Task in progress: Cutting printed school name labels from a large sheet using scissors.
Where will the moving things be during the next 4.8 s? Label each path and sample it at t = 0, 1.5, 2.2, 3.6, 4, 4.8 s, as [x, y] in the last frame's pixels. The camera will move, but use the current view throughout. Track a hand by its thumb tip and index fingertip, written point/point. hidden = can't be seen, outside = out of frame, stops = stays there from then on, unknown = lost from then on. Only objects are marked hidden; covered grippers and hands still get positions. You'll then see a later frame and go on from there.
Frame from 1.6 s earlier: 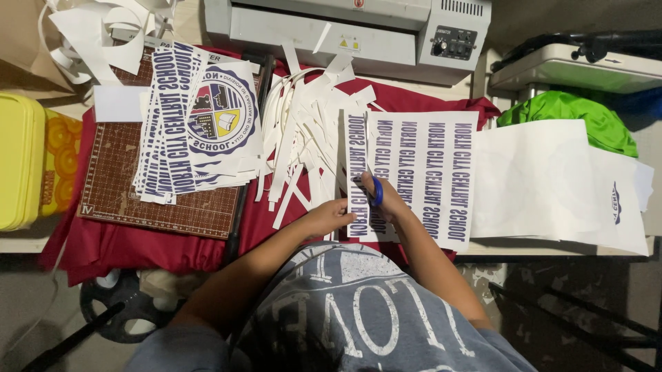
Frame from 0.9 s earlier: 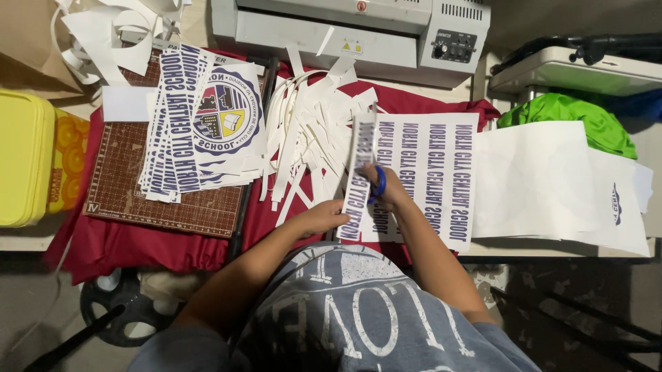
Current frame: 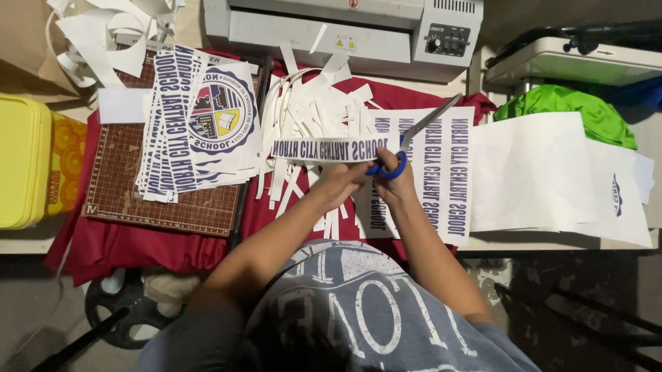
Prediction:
blue-handled scissors: [403, 145] [373, 181] [363, 180] [491, 234] [534, 222] [577, 227]
printed sheet of school name labels: [422, 178] [422, 178] [422, 178] [430, 171] [440, 171] [473, 158]
school name label strip: [331, 149] [270, 60] [175, 122] [186, 104] stops
left hand: [364, 169]/[368, 165] [285, 78]/[278, 45] [181, 161]/[164, 155] [388, 212]/[399, 190] [390, 177]/[383, 152] [394, 161]/[394, 155]
right hand: [381, 149]/[378, 150] [369, 190]/[362, 203] [357, 189]/[356, 204] [465, 235]/[475, 243] [493, 226]/[505, 226] [530, 229]/[539, 224]

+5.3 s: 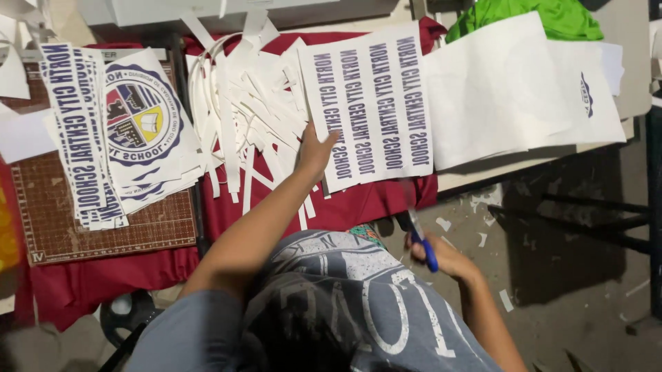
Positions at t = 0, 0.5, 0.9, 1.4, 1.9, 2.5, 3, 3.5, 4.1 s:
blue-handled scissors: [416, 231] [380, 216] [372, 211] [365, 196] [360, 185] [347, 166] [339, 147] [337, 136] [339, 130]
printed sheet of school name labels: [368, 107] [375, 110] [368, 106] [368, 107] [365, 111] [351, 112] [347, 112] [353, 117] [377, 123]
left hand: [336, 133]/[328, 125] [340, 146]/[331, 131] [331, 140]/[323, 132] [330, 142]/[322, 134] [329, 145]/[322, 136] [317, 144]/[310, 137] [313, 146]/[306, 141] [306, 141]/[300, 139] [309, 145]/[305, 143]
right hand: [413, 244]/[413, 241] [391, 227]/[376, 236] [375, 222]/[367, 230] [363, 203]/[363, 215] [353, 182]/[351, 195] [338, 167]/[338, 182] [332, 146]/[328, 167] [330, 136]/[321, 154] [329, 125]/[320, 145]

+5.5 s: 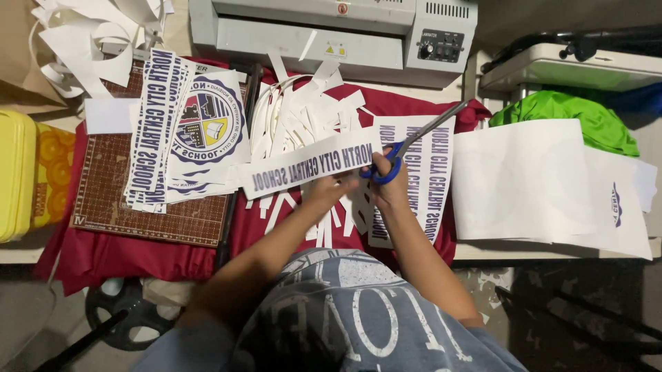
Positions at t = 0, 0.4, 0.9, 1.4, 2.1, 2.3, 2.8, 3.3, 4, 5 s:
blue-handled scissors: [401, 148] [382, 197] [370, 205] [366, 201] [367, 198] [372, 200] [401, 238] [389, 243] [384, 243] [371, 225]
school name label strip: [312, 165] [313, 152] [310, 154] [309, 154] [307, 154] [314, 129] [330, 158] [332, 161] [331, 161] [336, 164]
left hand: [359, 189]/[355, 170] [344, 151]/[342, 141] [343, 154]/[346, 144] [342, 152]/[344, 143] [343, 154]/[344, 145] [349, 139]/[351, 138] [354, 191]/[359, 188] [354, 195]/[359, 195] [353, 197]/[358, 195] [354, 204]/[360, 200]
right hand: [376, 154]/[383, 154] [381, 216]/[370, 213] [374, 232]/[357, 220] [364, 228]/[356, 225] [361, 213]/[359, 219] [368, 213]/[364, 219] [417, 253]/[401, 257] [399, 255]/[393, 266] [388, 255]/[393, 265] [369, 224]/[370, 240]

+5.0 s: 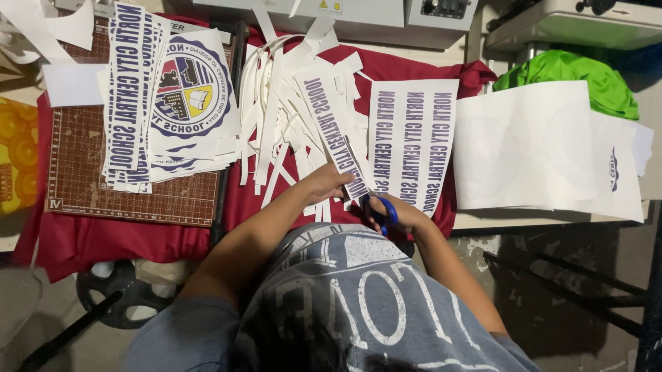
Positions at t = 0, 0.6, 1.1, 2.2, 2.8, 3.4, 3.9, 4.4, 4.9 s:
blue-handled scissors: [372, 200] [371, 202] [376, 204] [368, 195] [363, 180] [364, 176] [364, 170] [361, 165] [365, 161]
school name label strip: [334, 136] [336, 142] [339, 144] [342, 148] [341, 147] [344, 147] [345, 148] [344, 148] [346, 160]
left hand: [354, 178]/[360, 174] [353, 183]/[359, 178] [351, 172]/[355, 171] [336, 142]/[341, 148] [338, 145]/[341, 152] [339, 147]/[343, 152] [341, 149]/[344, 155] stops
right hand: [370, 199]/[370, 216] [365, 202]/[367, 214] [366, 205]/[367, 216] [358, 195]/[361, 206] [356, 180]/[352, 194] [357, 176]/[356, 192] [357, 170]/[353, 185] [354, 164]/[349, 179] [357, 161]/[352, 178]

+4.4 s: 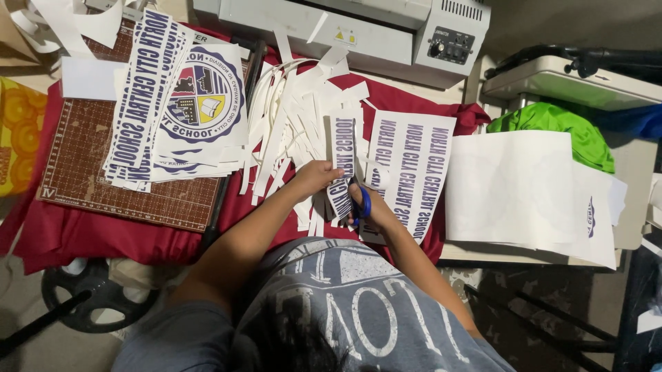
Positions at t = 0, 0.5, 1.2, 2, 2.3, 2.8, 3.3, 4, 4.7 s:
blue-handled scissors: [359, 186] [363, 183] [363, 180] [399, 152] [408, 158] [393, 154] [385, 154] [371, 166] [370, 176]
school name label strip: [343, 168] [344, 180] [346, 178] [343, 194] [329, 169] [316, 167] [312, 169] [298, 148] [310, 137]
left hand: [342, 171]/[342, 179] [342, 174]/[343, 180] [343, 174]/[344, 179] [335, 198]/[333, 204] [314, 162]/[323, 174] [337, 173]/[338, 169] [331, 167]/[333, 167] [310, 144]/[317, 147] [328, 131]/[337, 136]
right hand: [353, 184]/[345, 198] [356, 182]/[349, 198] [352, 180]/[349, 194] [380, 165]/[386, 162] [384, 166]/[391, 164] [371, 162]/[379, 160] [365, 163]/[373, 162] [367, 181]/[361, 183] [376, 188]/[359, 195]

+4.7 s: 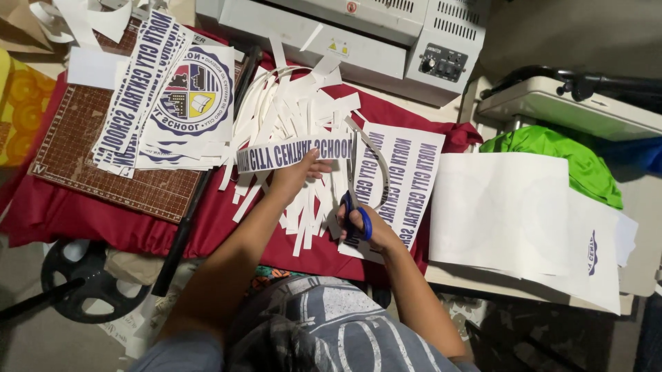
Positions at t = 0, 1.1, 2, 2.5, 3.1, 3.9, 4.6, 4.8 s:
blue-handled scissors: [352, 199] [353, 202] [350, 198] [325, 245] stops
school name label strip: [295, 154] [296, 142] [320, 154] [318, 153] [317, 156] [320, 163] [321, 174] [319, 174]
left hand: [314, 150]/[324, 155] [313, 142]/[319, 148] [318, 198]/[323, 197] [320, 195]/[323, 197] [320, 196]/[325, 197] [319, 205]/[323, 207] [323, 216]/[324, 218] [322, 216]/[323, 217]
right hand: [354, 214]/[340, 217] [346, 211]/[344, 220] [332, 202]/[338, 204] [323, 260]/[315, 268] [321, 251]/[316, 270] [319, 240]/[313, 259] [322, 234]/[317, 255] [318, 237]/[318, 252]

